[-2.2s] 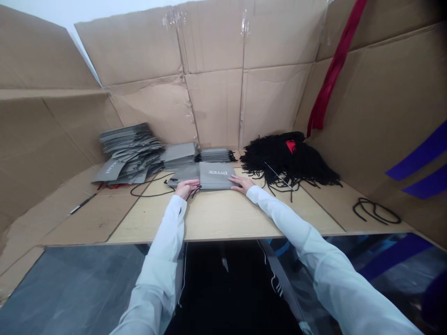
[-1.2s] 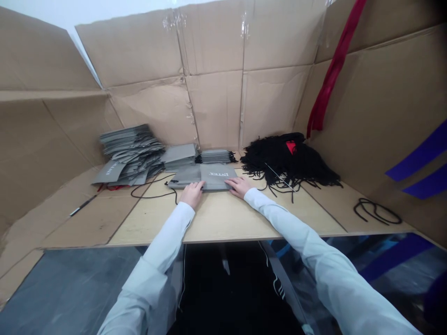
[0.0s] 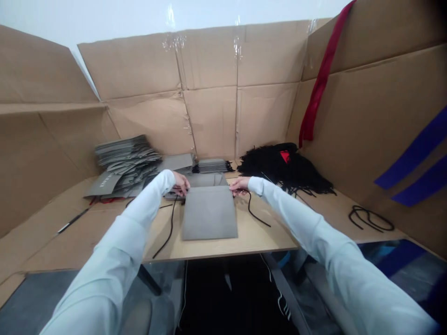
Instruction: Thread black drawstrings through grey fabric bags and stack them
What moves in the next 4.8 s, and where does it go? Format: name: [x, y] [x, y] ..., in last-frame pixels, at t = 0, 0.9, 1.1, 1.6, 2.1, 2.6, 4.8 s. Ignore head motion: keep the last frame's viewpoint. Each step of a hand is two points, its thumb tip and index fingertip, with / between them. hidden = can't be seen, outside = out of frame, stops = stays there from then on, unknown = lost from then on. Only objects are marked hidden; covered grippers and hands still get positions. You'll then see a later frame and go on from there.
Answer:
grey fabric bag: [210, 212] [222, 221] [222, 221] [225, 222] [214, 224] [215, 225] [227, 222]
black drawstring: [171, 223] [249, 203] [247, 194] [245, 200] [248, 199] [249, 198] [253, 196]
long thin metal threading needle: [273, 182] [273, 182] [273, 182] [273, 182] [273, 182] [273, 182] [291, 183]
left hand: [191, 180]/[189, 178] [227, 203]/[229, 200] [226, 203]/[230, 200] [227, 202]/[228, 200] [185, 210]/[186, 213] [181, 205]/[182, 206] [291, 201]/[290, 203]
right hand: [228, 190]/[231, 192] [260, 206]/[257, 205] [263, 190]/[259, 189] [257, 195]/[252, 194] [225, 218]/[224, 209] [225, 218]/[223, 209] [294, 197]/[296, 200]

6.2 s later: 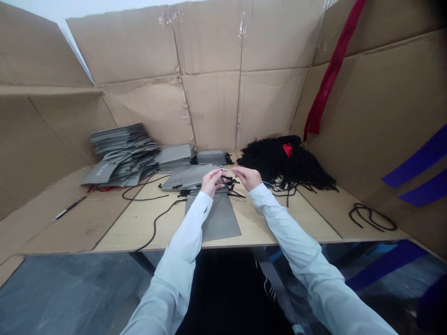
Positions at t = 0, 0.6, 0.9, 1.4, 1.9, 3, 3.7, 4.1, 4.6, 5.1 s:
black drawstring: [229, 188] [230, 191] [232, 193] [232, 195] [232, 195] [236, 194] [239, 196] stops
long thin metal threading needle: [250, 175] [252, 175] [260, 178] [261, 179] [264, 180] [263, 188] [265, 189] [267, 187] [265, 192] [266, 191]
left hand: [223, 172]/[222, 171] [223, 173]/[222, 170] [223, 174]/[224, 172] [226, 178]/[224, 172] [228, 179]/[226, 172] [231, 181]/[231, 182] [232, 181]/[230, 183] [227, 184]/[226, 187] [228, 199]/[226, 193] [228, 199]/[226, 194]
right hand: [235, 172]/[230, 170] [236, 172]/[231, 170] [236, 173]/[232, 173] [236, 175]/[232, 175] [237, 176]/[233, 176] [227, 189]/[231, 184] [228, 187]/[231, 184] [237, 186]/[236, 185] [237, 194]/[240, 190] [237, 195]/[241, 191]

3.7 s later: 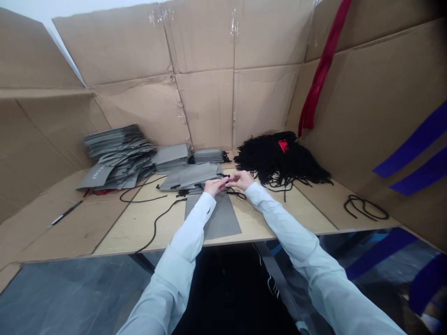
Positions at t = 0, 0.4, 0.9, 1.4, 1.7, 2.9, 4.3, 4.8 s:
grey fabric bag: [217, 215] [217, 215] [217, 217] [217, 217] [218, 218] [236, 184] [227, 173] [229, 177]
black drawstring: [237, 194] [238, 193] [239, 194] [239, 195] [240, 196] [233, 157] [230, 165] [234, 167]
long thin metal threading needle: [262, 185] [265, 184] [262, 188] [263, 187] [263, 189] [294, 146] [293, 155] [309, 158]
left hand: [229, 178]/[228, 181] [225, 183]/[224, 185] [226, 197]/[224, 192] [226, 197]/[224, 192] [228, 196]/[227, 195] [224, 163]/[218, 159] [225, 168]/[222, 168] [231, 171]/[227, 170]
right hand: [226, 185]/[229, 182] [234, 184]/[234, 182] [235, 192]/[238, 188] [235, 193]/[239, 188] [236, 197]/[239, 193] [241, 162]/[238, 163] [238, 166]/[239, 169] [243, 171]/[243, 174]

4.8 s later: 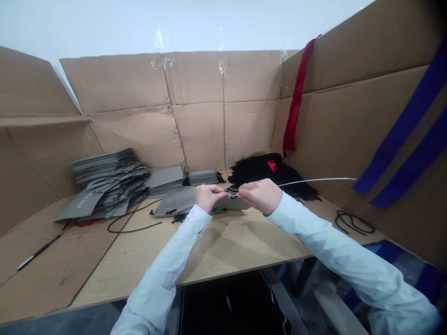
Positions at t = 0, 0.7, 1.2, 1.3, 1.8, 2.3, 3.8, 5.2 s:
grey fabric bag: [232, 202] [243, 204] [245, 204] [245, 203] [245, 213] [237, 208] [240, 208] [236, 216]
black drawstring: [233, 191] [238, 191] [238, 186] [238, 185] [189, 233] [179, 245] [182, 238] [170, 259]
long thin metal threading needle: [300, 181] [291, 161] [282, 153] [282, 153] [273, 160] [253, 165] [235, 160] [228, 158]
left hand: [230, 194]/[225, 193] [236, 196]/[234, 194] [237, 191]/[235, 189] [237, 191]/[235, 188] [236, 195]/[235, 192] [225, 194]/[224, 191] [225, 195]/[227, 196] [224, 189]/[227, 191]
right hand: [243, 195]/[242, 197] [243, 188]/[243, 191] [244, 184]/[237, 187] [244, 184]/[237, 187] [239, 190]/[234, 191] [270, 148]/[267, 142] [242, 141]/[241, 141] [234, 135]/[231, 134]

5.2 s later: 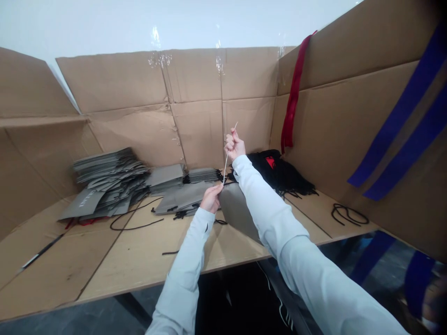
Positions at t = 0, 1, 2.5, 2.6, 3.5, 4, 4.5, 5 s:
grey fabric bag: [236, 210] [239, 186] [239, 204] [241, 208] [237, 211] [235, 213] [240, 214] [241, 215]
black drawstring: [173, 252] [177, 251] [203, 230] [202, 237] [199, 234] [194, 235] [194, 233] [204, 224]
long thin metal threading needle: [228, 154] [260, 136] [240, 150] [239, 152] [215, 195] [216, 196] [221, 201] [221, 203]
left hand: [225, 184]/[227, 187] [223, 191]/[225, 187] [228, 188]/[234, 178] [228, 190]/[235, 183] [225, 187]/[229, 185] [215, 184]/[217, 180] [213, 210]/[210, 212] [215, 208]/[214, 212]
right hand: [233, 132]/[230, 131] [275, 115]/[265, 112] [241, 140]/[239, 141] [238, 143]/[238, 139] [228, 165]/[229, 165] [238, 172]/[235, 171] [249, 180]/[248, 178] [250, 182]/[248, 181]

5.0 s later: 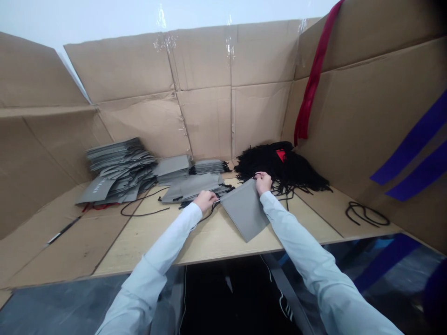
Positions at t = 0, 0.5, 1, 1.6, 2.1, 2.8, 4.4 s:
black drawstring: [208, 215] [202, 222] [198, 223] [201, 214] [213, 222] [213, 220] [209, 215]
long thin metal threading needle: [225, 195] [224, 198] [221, 201] [219, 201] [220, 201] [218, 203] [213, 198]
left hand: [219, 200]/[218, 204] [215, 197]/[215, 203] [213, 208]/[215, 205] [212, 201]/[213, 200] [218, 204]/[220, 204] [214, 204]/[215, 208] [204, 201]/[203, 200]

